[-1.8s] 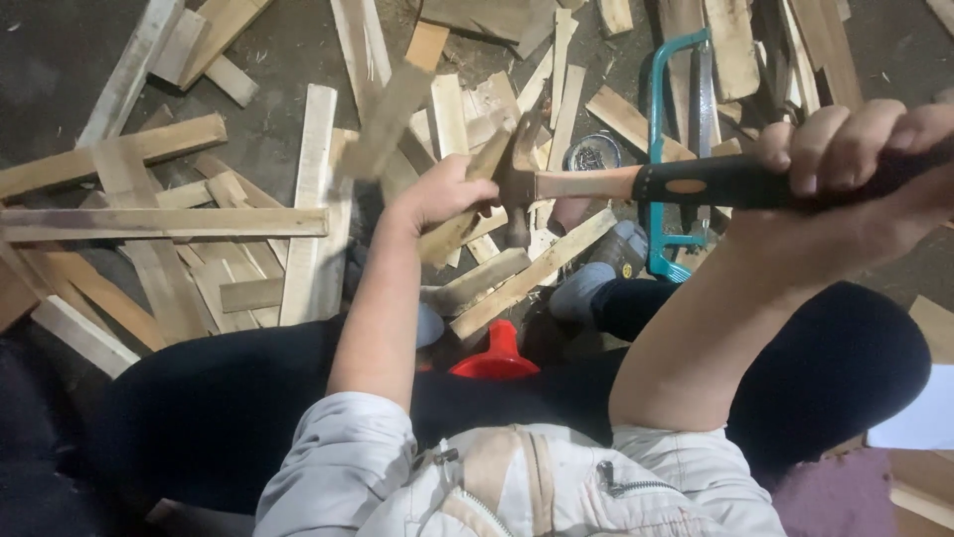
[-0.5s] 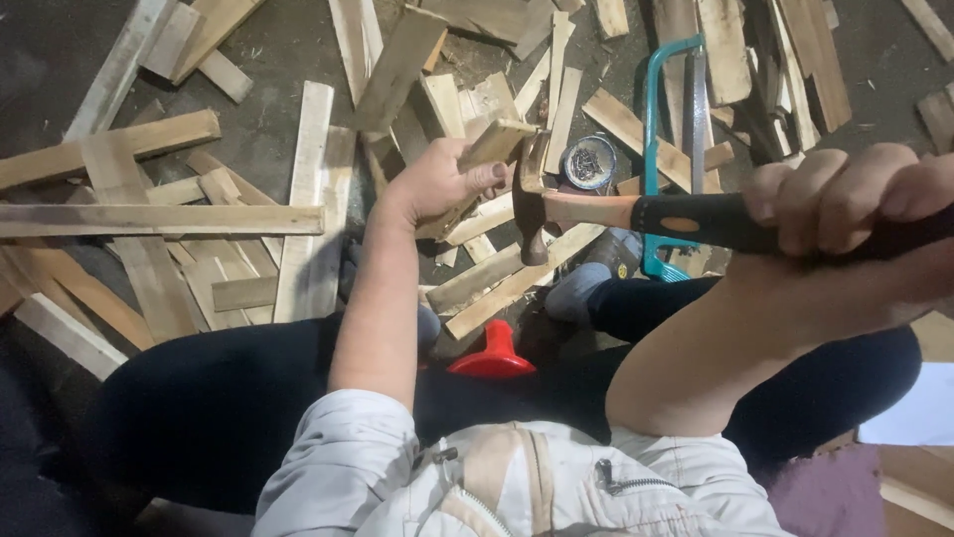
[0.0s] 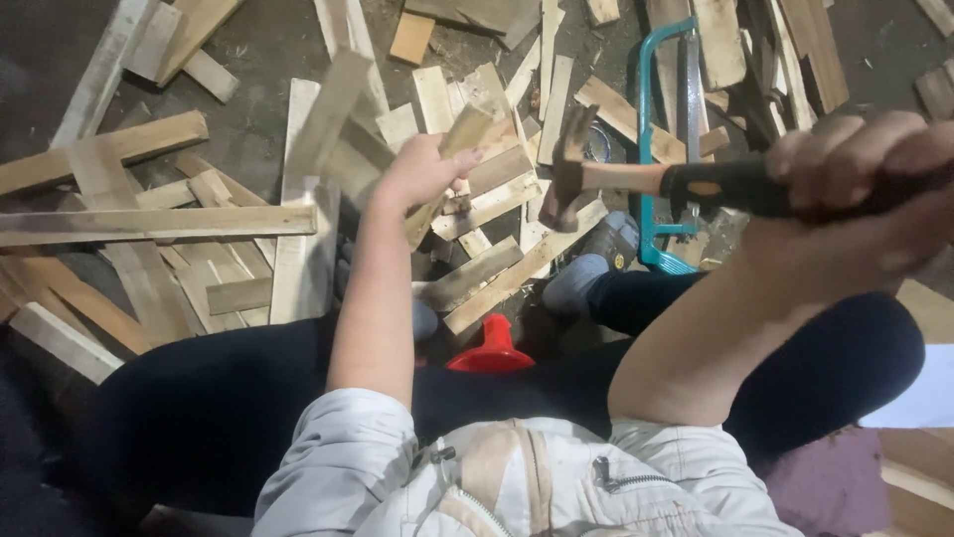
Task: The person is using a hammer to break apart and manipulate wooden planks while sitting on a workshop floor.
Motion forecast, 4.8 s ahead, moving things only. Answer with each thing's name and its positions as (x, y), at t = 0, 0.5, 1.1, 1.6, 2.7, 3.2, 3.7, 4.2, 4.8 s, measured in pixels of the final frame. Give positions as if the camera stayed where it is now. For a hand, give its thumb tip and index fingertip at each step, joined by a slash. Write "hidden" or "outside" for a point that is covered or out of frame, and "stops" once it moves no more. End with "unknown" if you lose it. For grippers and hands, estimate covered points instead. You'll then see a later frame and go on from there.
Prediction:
claw hammer with black and orange handle: (693, 183) (733, 167) (829, 161) (774, 155) (644, 175) (629, 181) (669, 208) (675, 210) (655, 199)
nailed wooden plank frame: (380, 157) (413, 169) (550, 169) (550, 169) (383, 169) (374, 125) (397, 122) (415, 122) (405, 116)
left hand: (472, 158)/(464, 167) (476, 119)/(453, 73) (594, 163)/(596, 145) (599, 161)/(602, 147) (453, 180)/(448, 148) (421, 186)/(454, 171) (418, 191)/(452, 185) (422, 203)/(448, 207) (445, 174)/(464, 167)
right hand: outside/(893, 178) (948, 181)/(883, 147) (794, 149)/(824, 113) (730, 154)/(750, 123) (850, 132)/(775, 125) (866, 148)/(786, 134) (928, 162)/(873, 149) (947, 164)/(888, 153) (939, 258)/(881, 205)

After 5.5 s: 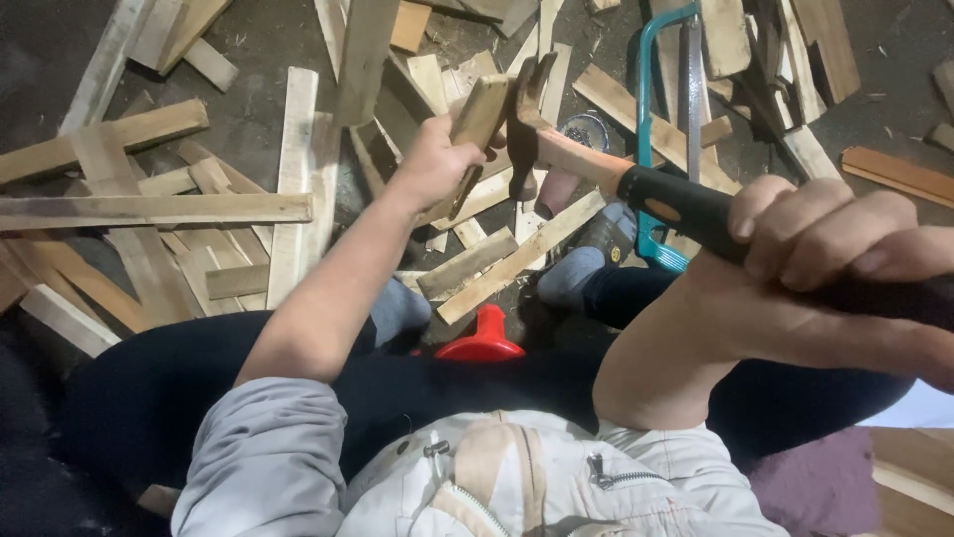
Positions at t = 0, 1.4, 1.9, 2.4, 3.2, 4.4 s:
claw hammer with black and orange handle: (650, 194) hidden hidden (739, 263) (675, 282) (561, 289)
nailed wooden plank frame: (410, 119) (302, 137) (346, 134) (381, 168) stops
left hand: (473, 160)/(490, 109) (344, 226)/(406, 206) (392, 190)/(408, 170) (546, 198)/(581, 177) (571, 235)/(567, 229) (588, 220)/(586, 239)

